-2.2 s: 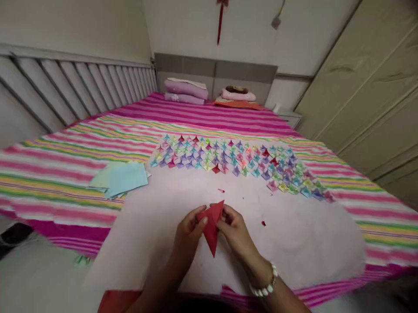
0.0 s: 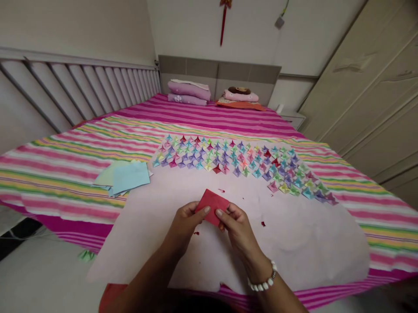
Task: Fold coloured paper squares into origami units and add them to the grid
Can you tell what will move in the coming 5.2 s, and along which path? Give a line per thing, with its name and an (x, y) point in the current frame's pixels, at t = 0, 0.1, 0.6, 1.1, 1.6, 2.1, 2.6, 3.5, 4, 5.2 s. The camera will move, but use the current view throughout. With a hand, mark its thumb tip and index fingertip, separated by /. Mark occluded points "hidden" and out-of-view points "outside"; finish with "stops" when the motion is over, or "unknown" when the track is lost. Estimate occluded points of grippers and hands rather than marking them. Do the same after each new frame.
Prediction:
left hand: (211, 207)/(212, 208) (210, 205)/(211, 209) (215, 206)/(213, 213) (212, 210)/(202, 180) (208, 211)/(208, 196) (208, 215)/(205, 204) (208, 215)/(210, 205) (212, 216)/(215, 216) (208, 201)/(197, 181) (208, 209)/(215, 215)
right hand: (216, 210)/(215, 210) (214, 213)/(211, 211) (211, 219)/(210, 217) (214, 215)/(213, 213) (215, 216)/(212, 212) (212, 218)/(210, 214) (213, 217)/(213, 220) (225, 208)/(222, 222) (223, 203)/(223, 217) (221, 211)/(223, 210)

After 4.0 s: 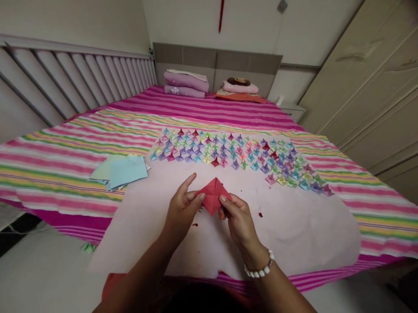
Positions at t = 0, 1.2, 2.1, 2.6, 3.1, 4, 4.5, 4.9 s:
red origami paper: (213, 196) (212, 198) (212, 208) (213, 208) (211, 207) (209, 207) (214, 205) (214, 208)
left hand: (206, 193)/(194, 174) (205, 201)/(213, 207) (201, 204)/(210, 205) (212, 209)/(213, 209) (211, 206)/(210, 204) (205, 197)/(208, 205) (208, 204)/(211, 201) (206, 205)/(201, 207)
right hand: (220, 195)/(221, 208) (219, 202)/(220, 201) (220, 206)/(219, 201) (214, 204)/(216, 203) (215, 204)/(215, 205) (213, 205)/(213, 209) (221, 198)/(215, 203) (217, 201)/(214, 202)

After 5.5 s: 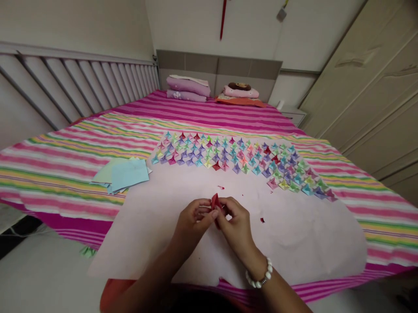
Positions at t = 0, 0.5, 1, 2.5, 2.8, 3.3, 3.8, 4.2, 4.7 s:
red origami paper: (215, 203) (215, 212) (216, 211) (213, 206) (212, 210) (217, 203) (216, 204) (213, 207) (214, 212)
left hand: (218, 211)/(215, 205) (211, 211)/(210, 206) (203, 211)/(211, 213) (213, 203)/(210, 199) (213, 199)/(210, 208) (212, 209)/(209, 203) (212, 208)/(211, 204) (213, 207)/(212, 210) (219, 218)/(220, 213)
right hand: (216, 208)/(211, 204) (220, 211)/(213, 203) (219, 208)/(216, 203) (212, 212)/(212, 220) (209, 215)/(213, 224) (216, 209)/(218, 218) (214, 210)/(217, 219) (217, 213)/(218, 200) (220, 214)/(219, 207)

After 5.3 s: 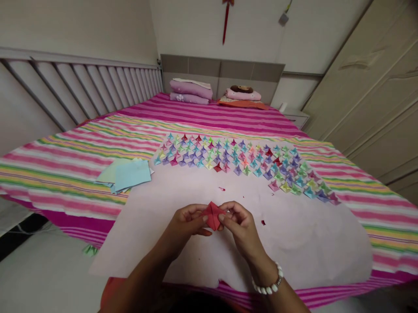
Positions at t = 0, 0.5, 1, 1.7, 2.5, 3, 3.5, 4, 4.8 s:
red origami paper: (213, 215) (215, 214) (217, 210) (215, 209) (217, 214) (218, 204) (218, 209) stops
left hand: (211, 217)/(214, 209) (212, 217)/(215, 217) (217, 220)/(214, 218) (215, 210)/(205, 192) (215, 222)/(218, 218) (209, 199)/(213, 198) (214, 205)/(216, 201) (219, 208)/(213, 207) (217, 204)/(215, 210)
right hand: (219, 215)/(219, 211) (222, 217)/(221, 215) (220, 216)/(221, 206) (221, 210)/(220, 214) (221, 215)/(219, 211) (224, 205)/(225, 204) (224, 205)/(225, 201) (225, 207)/(223, 200) (220, 208)/(221, 210)

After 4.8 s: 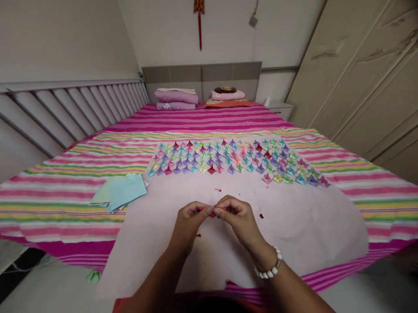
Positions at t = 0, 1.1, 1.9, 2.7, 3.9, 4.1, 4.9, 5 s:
red origami paper: (213, 210) (209, 204) (217, 211) (219, 209) (221, 209) (223, 211) (222, 210) (220, 212)
left hand: (213, 207)/(211, 213) (208, 206)/(210, 201) (212, 210)/(211, 208) (214, 209)/(214, 203) (223, 208)/(217, 196) (222, 205)/(222, 206) (221, 205)/(220, 207) (218, 205)/(220, 212)
right hand: (214, 210)/(217, 212) (219, 207)/(218, 210) (214, 210)/(214, 207) (221, 208)/(217, 204) (219, 216)/(222, 214) (219, 216)/(221, 214) (219, 214)/(219, 221) (217, 217)/(216, 221)

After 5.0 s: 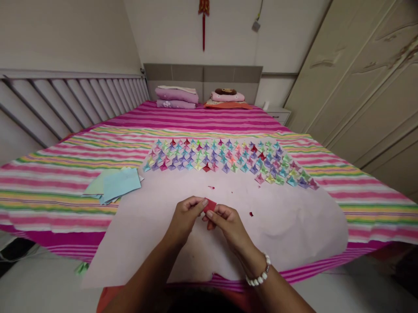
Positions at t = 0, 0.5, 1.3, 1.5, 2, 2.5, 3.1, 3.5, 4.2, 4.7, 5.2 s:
left hand: (208, 200)/(210, 206) (210, 207)/(203, 203) (213, 212)/(207, 208) (212, 213)/(206, 209) (210, 211)/(208, 210) (212, 211)/(209, 209) (212, 209)/(209, 210) (215, 211)/(206, 210) (210, 205)/(209, 210) (211, 210)/(211, 207) (210, 210)/(212, 204)
right hand: (207, 211)/(206, 215) (215, 205)/(216, 211) (214, 212)/(217, 206) (213, 212)/(218, 207) (211, 215)/(212, 207) (213, 211)/(213, 208) (215, 213)/(214, 211) (212, 208)/(213, 205) (211, 206)/(214, 208) stops

